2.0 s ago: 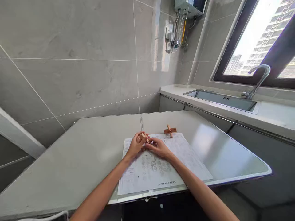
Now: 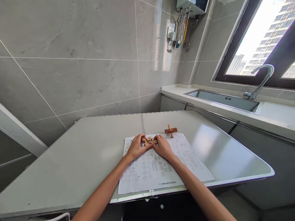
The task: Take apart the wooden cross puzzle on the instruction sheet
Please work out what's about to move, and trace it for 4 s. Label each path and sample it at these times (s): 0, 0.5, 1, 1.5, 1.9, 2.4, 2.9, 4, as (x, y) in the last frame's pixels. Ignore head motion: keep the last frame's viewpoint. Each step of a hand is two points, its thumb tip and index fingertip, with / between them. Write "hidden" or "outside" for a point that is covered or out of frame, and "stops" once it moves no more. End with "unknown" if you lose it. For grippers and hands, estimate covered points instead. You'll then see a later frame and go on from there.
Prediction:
light wooden puzzle sticks: (148, 142) (146, 143) (135, 139) (128, 140) stops
left hand: (152, 145)/(147, 137) (152, 148)/(148, 138) (139, 139)/(136, 134) (143, 140)/(144, 134) (152, 150)/(157, 143) stops
right hand: (152, 142)/(154, 141) (151, 140)/(150, 142) (152, 141)/(150, 138) (152, 142)/(150, 141) (153, 144)/(149, 143) (153, 144)/(151, 143) (167, 128)/(165, 131) unknown

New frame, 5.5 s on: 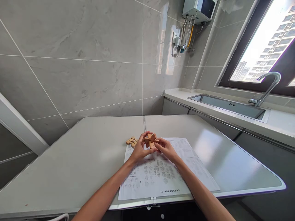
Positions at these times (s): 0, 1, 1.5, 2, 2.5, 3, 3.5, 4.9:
brown wooden cross puzzle: (151, 140) (150, 140) (150, 140) (150, 140) (154, 143) (156, 140) (162, 136) (159, 142)
left hand: (157, 149)/(151, 133) (156, 147)/(150, 134) (157, 148)/(151, 134) (157, 149)/(149, 134) (152, 140)/(152, 136) (150, 138)/(153, 141) (153, 145)/(153, 141) (152, 140)/(153, 137)
right hand: (154, 143)/(152, 142) (155, 144)/(151, 143) (154, 143)/(152, 144) (155, 142)/(152, 141) (157, 139)/(155, 139) (161, 136)/(158, 137) (167, 133)/(166, 136) (161, 137)/(159, 138)

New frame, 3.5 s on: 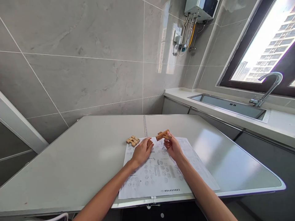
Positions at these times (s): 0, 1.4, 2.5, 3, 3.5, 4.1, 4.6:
brown wooden cross puzzle: (163, 135) (159, 141) (152, 143) (152, 144) (152, 144) (157, 138) (160, 137)
brown notched wooden slat: hidden hidden hidden (152, 137) (148, 135) (143, 131) (148, 147)
left hand: (154, 144)/(153, 140) (153, 140)/(154, 136) (153, 140)/(153, 140) (151, 138)/(150, 138) unknown
right hand: (168, 132)/(166, 135) (162, 136)/(159, 137) (152, 144)/(155, 151) (153, 144)/(152, 151) (153, 143)/(154, 149) (158, 137)/(157, 143) (160, 136)/(160, 141)

